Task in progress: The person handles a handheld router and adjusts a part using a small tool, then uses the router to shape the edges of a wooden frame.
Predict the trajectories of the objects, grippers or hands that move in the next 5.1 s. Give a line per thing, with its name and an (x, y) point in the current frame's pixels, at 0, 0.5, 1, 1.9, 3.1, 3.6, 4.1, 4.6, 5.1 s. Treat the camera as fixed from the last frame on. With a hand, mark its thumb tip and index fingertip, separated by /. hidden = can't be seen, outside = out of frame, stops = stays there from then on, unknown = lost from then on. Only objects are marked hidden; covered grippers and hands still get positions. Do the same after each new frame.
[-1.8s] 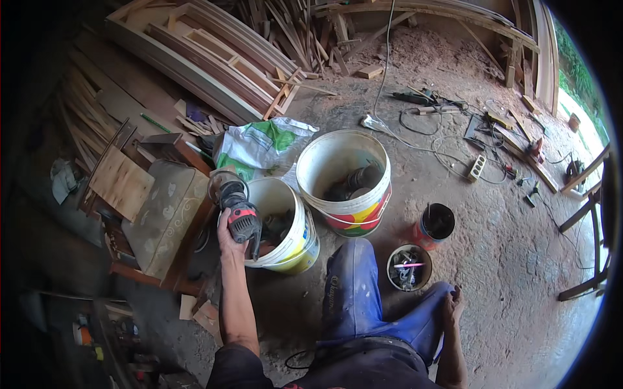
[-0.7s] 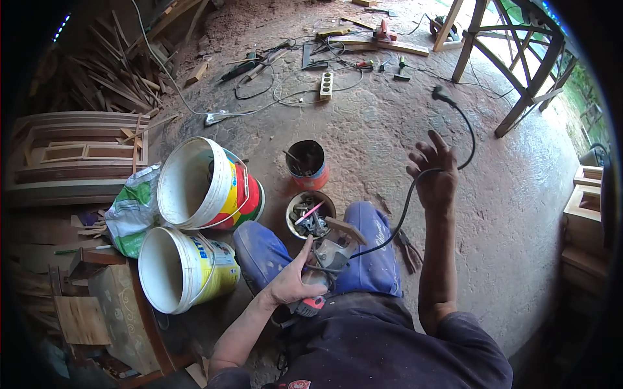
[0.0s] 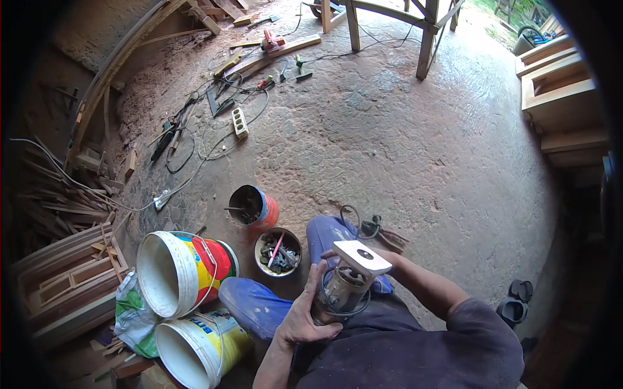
handheld trim router with red and black top and power cord: (336, 301) (327, 304) (324, 300) (270, 258) (225, 241) (197, 273) (172, 275) (224, 233) (234, 215)
clear router base with square plate: (358, 265) (339, 257) (333, 249) (219, 234) (186, 263) (165, 260) (134, 294) (174, 236) (202, 189)
left hand: (339, 327)/(314, 262) (333, 312)/(300, 268) (331, 307)/(293, 262) (243, 265)/(259, 232) (206, 251)/(212, 232) (172, 284)/(185, 251) (147, 286)/(154, 265) (197, 234)/(209, 224) (235, 204)/(226, 203)
right hand: (352, 264)/(333, 256) (367, 175)/(348, 185) (337, 217)/(329, 222) (366, 231)/(368, 199) (276, 273)/(277, 268) (389, 137)/(391, 130) (512, 34)/(505, 13) (302, 244)/(291, 207) (402, 258)/(391, 235)

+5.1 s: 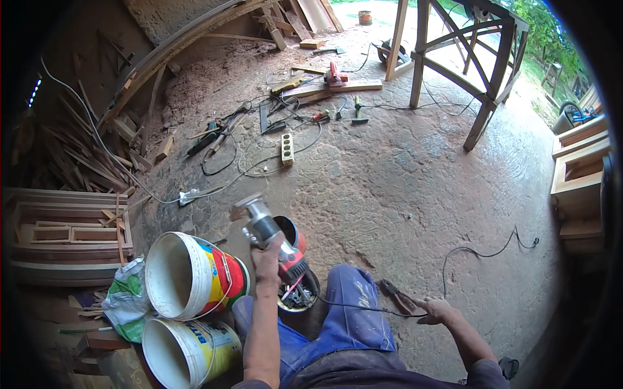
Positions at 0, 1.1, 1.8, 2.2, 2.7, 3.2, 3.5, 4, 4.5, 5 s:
handheld trim router with red and black top and power cord: (277, 245) (337, 223) (337, 226) (337, 226) (335, 226) (339, 228) (337, 232) (328, 242) (322, 281) (315, 293)
clear router base with square plate: (251, 208) (325, 203) (325, 204) (325, 204) (322, 205) (326, 207) (327, 214) (319, 204) (307, 239) (307, 248)
screwdriver with red and yellow handle: (319, 117) (319, 117) (319, 117) (329, 126) (352, 239) (372, 270) (372, 268) (376, 268) (366, 301) (366, 315)
left hand: (282, 236)/(272, 231) (336, 211)/(310, 208) (301, 139)/(297, 127) (318, 138)/(310, 130) (340, 219)/(336, 219) (352, 227)/(322, 225) (347, 231)/(329, 234) (338, 239)/(332, 232) (335, 276)/(316, 257) (325, 287)/(302, 263)
right hand: (417, 322)/(413, 299) (372, 221)/(381, 208) (367, 225)/(376, 212) (369, 226)/(379, 213) (370, 228)/(366, 229) (365, 277)/(366, 280) (363, 275)/(365, 279) (380, 287)/(382, 262) (381, 314)/(373, 291) (385, 330)/(372, 307)

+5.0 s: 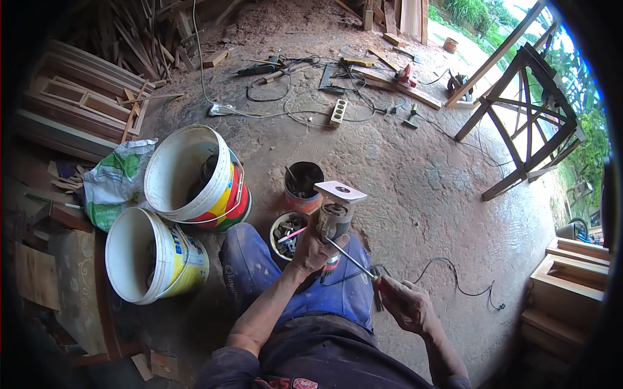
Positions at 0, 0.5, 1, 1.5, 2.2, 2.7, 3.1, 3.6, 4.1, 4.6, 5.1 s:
handheld trim router with red and black top and power cord: (329, 243) (315, 251) (310, 255) (302, 262) (301, 266) (306, 267) (309, 269) (310, 270) (327, 272) (314, 266) (272, 261)
clear router base with square plate: (338, 199) (323, 207) (321, 212) (323, 219) (326, 228) (335, 236) (339, 241) (340, 244) (363, 257) (356, 250) (387, 215)
screwdriver with red and yellow handle: (377, 280) (369, 286) (367, 293) (366, 292) (365, 291) (372, 303) (372, 301) (372, 294) (403, 295) hidden hidden
left hand: (348, 240)/(333, 209) (333, 246)/(320, 216) (330, 248)/(317, 218) (330, 257)/(317, 223) (331, 262)/(315, 231) (337, 269)/(323, 241) (338, 271)/(326, 243) (339, 273)/(329, 250) (349, 286)/(341, 256) (331, 284)/(329, 252) (265, 250)/(260, 257)
right hand: (385, 303)/(385, 275) (375, 303)/(373, 282) (374, 303)/(371, 285) (374, 300)/(366, 288) (368, 293)/(357, 280) (371, 305)/(359, 288) (371, 309)/(362, 296) (376, 302)/(368, 291) (391, 279)/(398, 274) (367, 260)/(358, 231) (370, 217)/(382, 197)

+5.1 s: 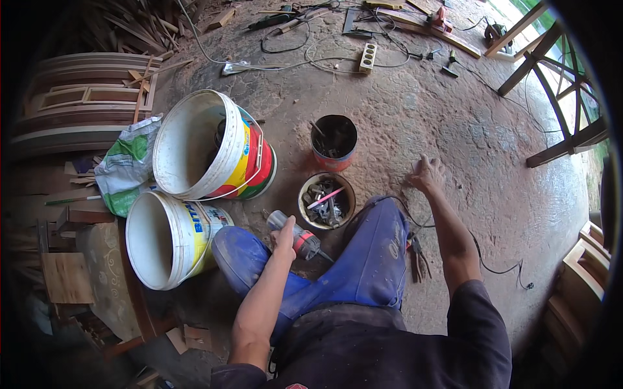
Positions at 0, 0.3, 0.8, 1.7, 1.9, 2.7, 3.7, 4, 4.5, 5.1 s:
handheld trim router with red and black top and power cord: (295, 236) (292, 232) (285, 227) (286, 234) (286, 234) (286, 234) (286, 234) (286, 234) (293, 239) (268, 239)
larger open-ended wrench: hidden hidden hidden hidden hidden hidden (338, 188) (387, 198) (396, 188) (443, 225)
smaller open-ended wrench: hidden hidden hidden hidden hidden hidden (335, 193) (381, 200) (395, 191) (440, 225)
left hand: (289, 217)/(284, 223) (290, 217)/(281, 229) (298, 218)/(289, 230) (294, 214)/(271, 212) (290, 213)/(269, 210) (309, 218)/(309, 216) (271, 210)/(261, 206) (263, 195)/(260, 185) (281, 238)/(280, 244) (273, 233)/(257, 227)
right hand: (405, 176)/(418, 152) (374, 170)/(377, 155) (328, 199)/(328, 195) (322, 216)/(333, 199) (319, 213)/(326, 196) (336, 217)/(346, 204) (342, 205)/(338, 200) (377, 212)/(377, 202) (404, 200)/(405, 196) (438, 235)/(437, 239)

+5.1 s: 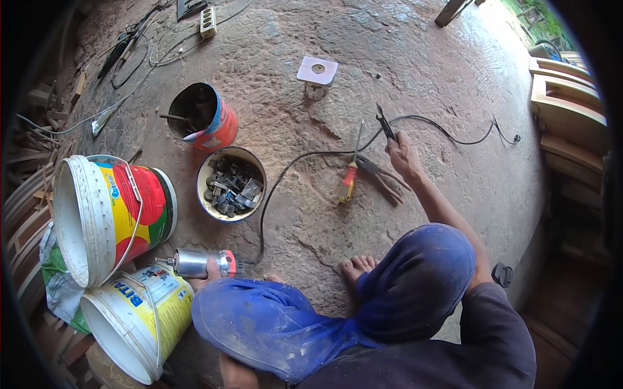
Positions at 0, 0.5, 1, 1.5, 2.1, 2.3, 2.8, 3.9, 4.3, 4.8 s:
handheld trim router with red and black top and power cord: (206, 264) (278, 219) (307, 207) (307, 208) (307, 207) (309, 206) (313, 214) (312, 207) stops
larger open-ended wrench: (386, 124) (327, 167) (365, 163) (417, 189) (404, 226) stops
smaller open-ended wrench: (383, 127) (319, 170) (352, 178) (399, 217) (390, 218) (388, 222) (353, 211) (341, 209) (340, 207) (339, 212)
pliers with reddish handles: (380, 176) (380, 176) (377, 158) (380, 170) stops
left hand: (209, 253)/(195, 257) (282, 239)/(273, 199) (310, 219)/(304, 197) (311, 220)/(302, 198) (312, 218)/(301, 195) (315, 218)/(304, 196) (320, 225)/(310, 194) (316, 219)/(316, 178) (322, 209)/(326, 178) (333, 206)/(322, 175)
right hand: (388, 139)/(390, 145) (328, 185)/(325, 171) (364, 174)/(362, 174) (409, 201)/(406, 194) (406, 225)/(407, 210) (391, 230)/(392, 221) (365, 223)/(364, 216) (353, 228)/(350, 215) stops

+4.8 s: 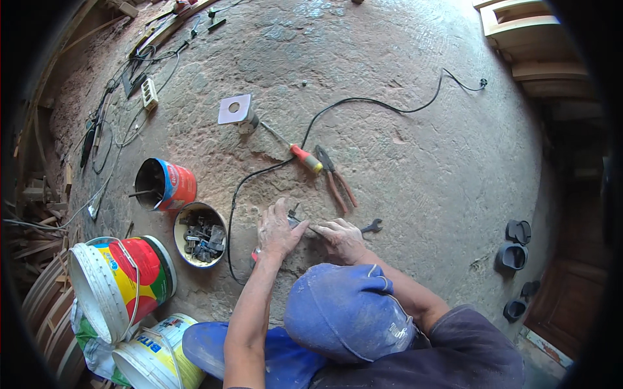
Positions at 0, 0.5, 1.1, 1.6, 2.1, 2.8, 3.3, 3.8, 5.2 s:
handheld trim router with red and black top and power cord: (278, 233) (280, 230) (272, 226) (278, 235) (279, 240) (283, 239) (284, 237) (284, 241) (288, 245)
larger open-ended wrench: (367, 229) (370, 229) (359, 227) (349, 195) (313, 227) (302, 230) (299, 234) (303, 230) (307, 225)
left hand: (304, 225)/(285, 199) (305, 224)/(281, 200) (289, 212)/(284, 206) (300, 218)/(289, 209) (313, 228)/(290, 211) (316, 227)/(300, 213) (315, 225)/(301, 212) (312, 228)/(299, 213) (314, 243)/(301, 217)
right hand: (330, 241)/(321, 229) (377, 239)/(377, 235) (353, 235)/(352, 230) (341, 206)/(341, 190) (331, 234)/(329, 227) (327, 233)/(328, 227) (326, 240)/(321, 226) (326, 239)/(322, 226) (318, 246)/(330, 245)

